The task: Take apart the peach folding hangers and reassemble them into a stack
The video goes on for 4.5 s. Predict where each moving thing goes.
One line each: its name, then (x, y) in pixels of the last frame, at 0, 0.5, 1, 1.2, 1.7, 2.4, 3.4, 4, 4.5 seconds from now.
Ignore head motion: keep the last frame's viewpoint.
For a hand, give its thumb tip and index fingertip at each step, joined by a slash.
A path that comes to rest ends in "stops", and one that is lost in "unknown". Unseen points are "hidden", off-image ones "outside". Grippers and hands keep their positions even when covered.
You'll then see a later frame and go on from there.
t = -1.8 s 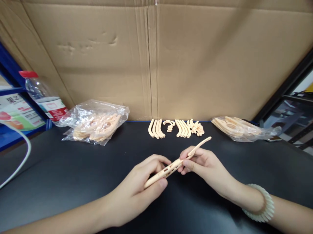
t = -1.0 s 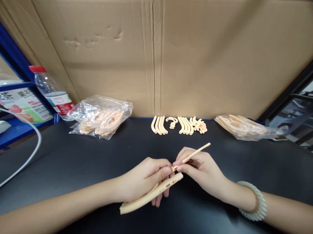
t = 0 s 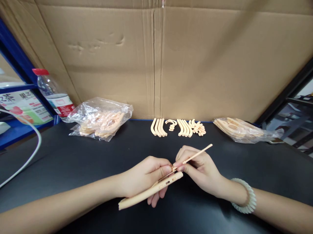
peach hanger end clip: (192, 157) (193, 159) (196, 172) (201, 186) (181, 135) (201, 123) hidden hidden hidden
peach curved hanger arm: (151, 192) (151, 193) (152, 198) (153, 204) (161, 174) (165, 172) (171, 162) (181, 168) (193, 159)
peach hanger end clip: hidden hidden hidden hidden (155, 155) (155, 154) (157, 154) (158, 150) (152, 146)
peach curved hanger arm: hidden hidden hidden hidden (146, 168) (148, 167) (152, 168) (154, 166) (154, 155)
peach hanger hook: hidden hidden hidden hidden (156, 164) (159, 162) (165, 158) (168, 159) (169, 147)
left hand: (177, 166)/(169, 181) (176, 167)/(169, 183) (178, 171)/(168, 189) (178, 172)/(169, 190) (166, 150)/(169, 149) (163, 148)/(169, 148) (153, 137)/(171, 147) (166, 152)/(168, 158) (163, 149)/(165, 160)
right hand: (177, 164)/(175, 171) (179, 164)/(176, 172) (181, 169)/(176, 180) (182, 173)/(176, 184) (183, 140)/(180, 131) (205, 122)/(203, 123) (169, 184)/(170, 182) (170, 184)/(176, 179) (176, 160)/(180, 166)

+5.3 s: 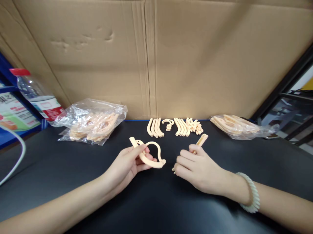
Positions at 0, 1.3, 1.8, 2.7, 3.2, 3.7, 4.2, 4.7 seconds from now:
peach curved hanger arm: (191, 153) (176, 128) (176, 127) (178, 126) stops
peach hanger end clip: (140, 144) (140, 145) (141, 145) (142, 145) (148, 148) (147, 139) (161, 148) (161, 146)
peach curved hanger arm: (144, 156) (142, 159) (143, 158) (144, 159) (145, 164) (146, 150) (153, 148) (151, 141)
peach hanger hook: (156, 146) (158, 149) (158, 148) (159, 148) (159, 156) (171, 150) (167, 170) (163, 172)
left hand: (150, 146)/(150, 155) (149, 145)/(149, 156) (149, 144)/(150, 156) (150, 145)/(151, 156) (156, 148)/(155, 159) (162, 156)/(158, 144) (159, 160)/(159, 159) (153, 148)/(154, 143)
right hand: (180, 164)/(180, 172) (176, 131)/(169, 131) (173, 133)/(172, 135) (178, 133)/(176, 135) (164, 186)/(156, 180) (160, 174)/(165, 166) (166, 160)/(161, 150) (170, 152)/(163, 136)

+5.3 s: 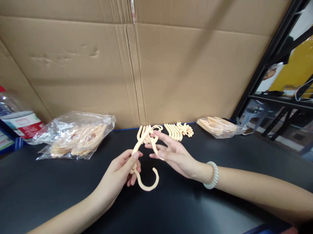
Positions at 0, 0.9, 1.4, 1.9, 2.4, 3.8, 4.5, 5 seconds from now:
peach hanger end clip: (155, 146) (166, 175) (164, 178) (166, 167) (187, 119) hidden hidden hidden
peach curved hanger arm: (138, 146) (133, 176) (131, 181) (127, 185) (126, 182) (135, 170) (134, 179) (133, 173)
peach hanger hook: (148, 188) (134, 203) (133, 205) (132, 206) (124, 188) (164, 158) (165, 164) (164, 164)
left hand: (142, 152)/(141, 156) (143, 167)/(147, 163) (134, 171)/(143, 173) (139, 164)/(139, 171) (140, 153)/(140, 163) (130, 155)/(128, 145) (151, 182)/(147, 191) (148, 183)/(147, 192)
right hand: (157, 154)/(153, 132) (154, 168)/(152, 174) (150, 170)/(153, 179) (152, 157)/(156, 168) (184, 119)/(180, 119) (152, 185)/(155, 179) (151, 194)/(157, 187) (153, 179)/(159, 175)

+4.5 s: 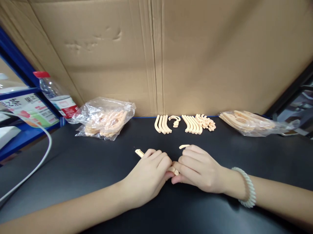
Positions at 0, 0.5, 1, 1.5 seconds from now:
peach curved hanger arm: (155, 162) (154, 157) (147, 129) (151, 126)
peach hanger hook: (186, 153) (186, 153) (184, 148) (184, 135)
left hand: (171, 168)/(168, 175) (169, 168)/(168, 176) (152, 137)/(155, 138) (150, 137)/(153, 127)
right hand: (174, 179)/(178, 173) (176, 166)/(180, 163) (174, 158)/(177, 157) (176, 146)/(177, 144)

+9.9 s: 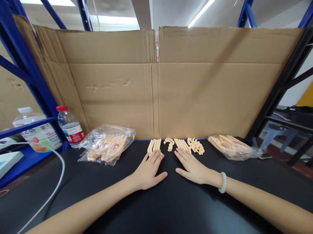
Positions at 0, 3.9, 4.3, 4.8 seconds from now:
left hand: (166, 174)/(165, 157) (151, 173)/(158, 165) (146, 166)/(151, 153) (148, 166)/(152, 154)
right hand: (176, 170)/(174, 153) (181, 153)/(175, 151) (173, 144)/(167, 142) (173, 146)/(167, 143)

